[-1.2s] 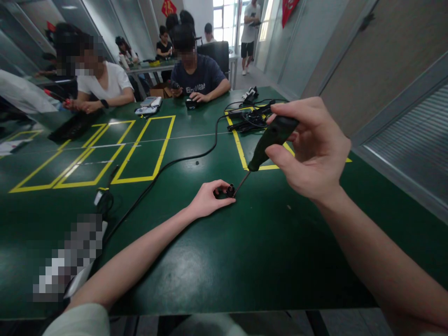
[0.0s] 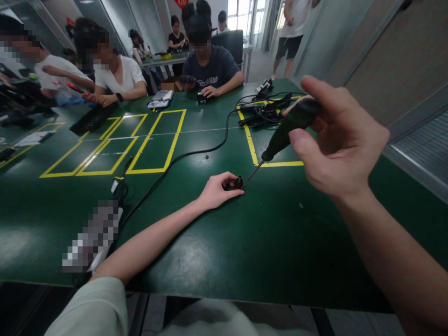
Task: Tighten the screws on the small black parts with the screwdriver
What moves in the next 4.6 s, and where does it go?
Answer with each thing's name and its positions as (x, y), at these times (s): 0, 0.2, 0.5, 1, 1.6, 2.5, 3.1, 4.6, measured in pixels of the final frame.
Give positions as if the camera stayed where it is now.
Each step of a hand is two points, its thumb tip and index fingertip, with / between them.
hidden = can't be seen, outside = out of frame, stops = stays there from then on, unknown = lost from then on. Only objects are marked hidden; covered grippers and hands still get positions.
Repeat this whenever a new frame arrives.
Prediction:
right hand: (288, 137)/(306, 85) (284, 139)/(304, 90) (297, 133)/(305, 84) (280, 140)/(298, 94) (294, 133)/(301, 87) (280, 143)/(295, 97) (280, 142)/(303, 87) (276, 144)/(297, 93)

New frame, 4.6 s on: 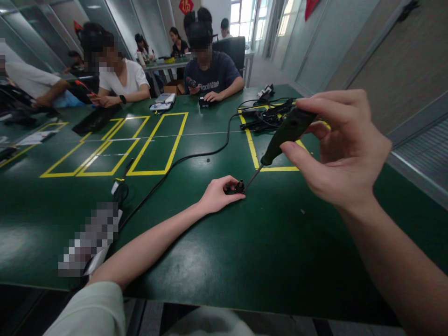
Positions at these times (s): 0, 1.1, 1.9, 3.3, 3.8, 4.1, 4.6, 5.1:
dark green-handled screwdriver: (277, 145) (285, 149) (280, 148) (291, 155) (284, 155) (281, 150) (284, 155) (280, 151)
right hand: (279, 149)/(302, 99) (296, 147)/(324, 101) (290, 145)/(308, 102) (297, 147)/(346, 112) (287, 152)/(315, 120) (286, 145)/(303, 104) (283, 156)/(309, 126) (287, 152)/(300, 109)

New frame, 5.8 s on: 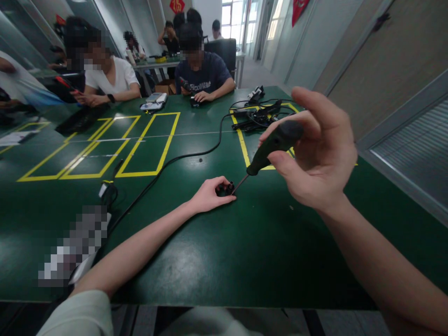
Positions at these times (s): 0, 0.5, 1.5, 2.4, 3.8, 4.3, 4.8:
dark green-handled screwdriver: (264, 154) (266, 151) (269, 151) (271, 155) (263, 143) (270, 149) (269, 150)
right hand: (264, 159)/(294, 93) (280, 148)/(283, 113) (284, 149)/(287, 114) (273, 153)/(312, 135) (283, 133)/(292, 104) (288, 136)/(295, 117) (283, 135)/(295, 120)

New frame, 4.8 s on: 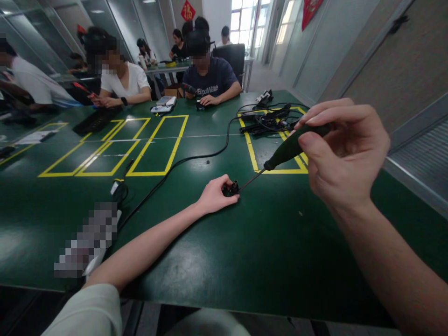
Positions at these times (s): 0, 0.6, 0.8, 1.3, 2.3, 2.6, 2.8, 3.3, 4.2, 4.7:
dark green-handled screwdriver: (283, 152) (279, 154) (278, 155) (276, 150) (257, 201) (254, 203) stops
left hand: (237, 197)/(230, 191) (238, 197)/(230, 190) (238, 197)/(230, 191) (240, 196)/(229, 191) (238, 197)/(228, 191) (236, 202)/(237, 180) (231, 195)/(234, 183) (234, 188)/(237, 184) (219, 197)/(223, 188) (198, 157)/(209, 170)
right hand: (296, 138)/(308, 123) (321, 132)/(311, 118) (299, 141)/(307, 120) (300, 137)/(301, 113) (242, 164)/(244, 164) (243, 165)/(243, 163) (246, 162)/(246, 160) stops

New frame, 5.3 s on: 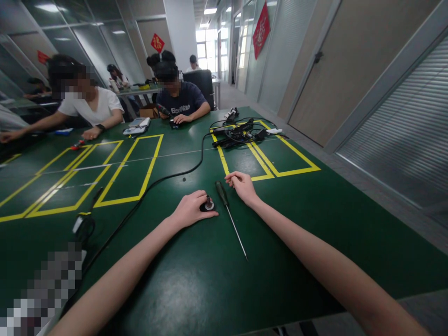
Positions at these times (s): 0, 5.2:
right hand: (224, 175)/(224, 173) (215, 179)/(217, 176)

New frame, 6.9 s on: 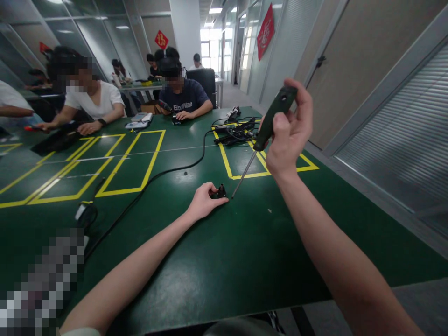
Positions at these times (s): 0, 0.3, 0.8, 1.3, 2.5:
dark green-handled screwdriver: (262, 140) (248, 148) (242, 153) (244, 154) (232, 151)
right hand: (276, 115)/(283, 87) (253, 135)/(261, 108) (245, 145)/(252, 118) (244, 149)/(258, 122) (235, 126)/(230, 122)

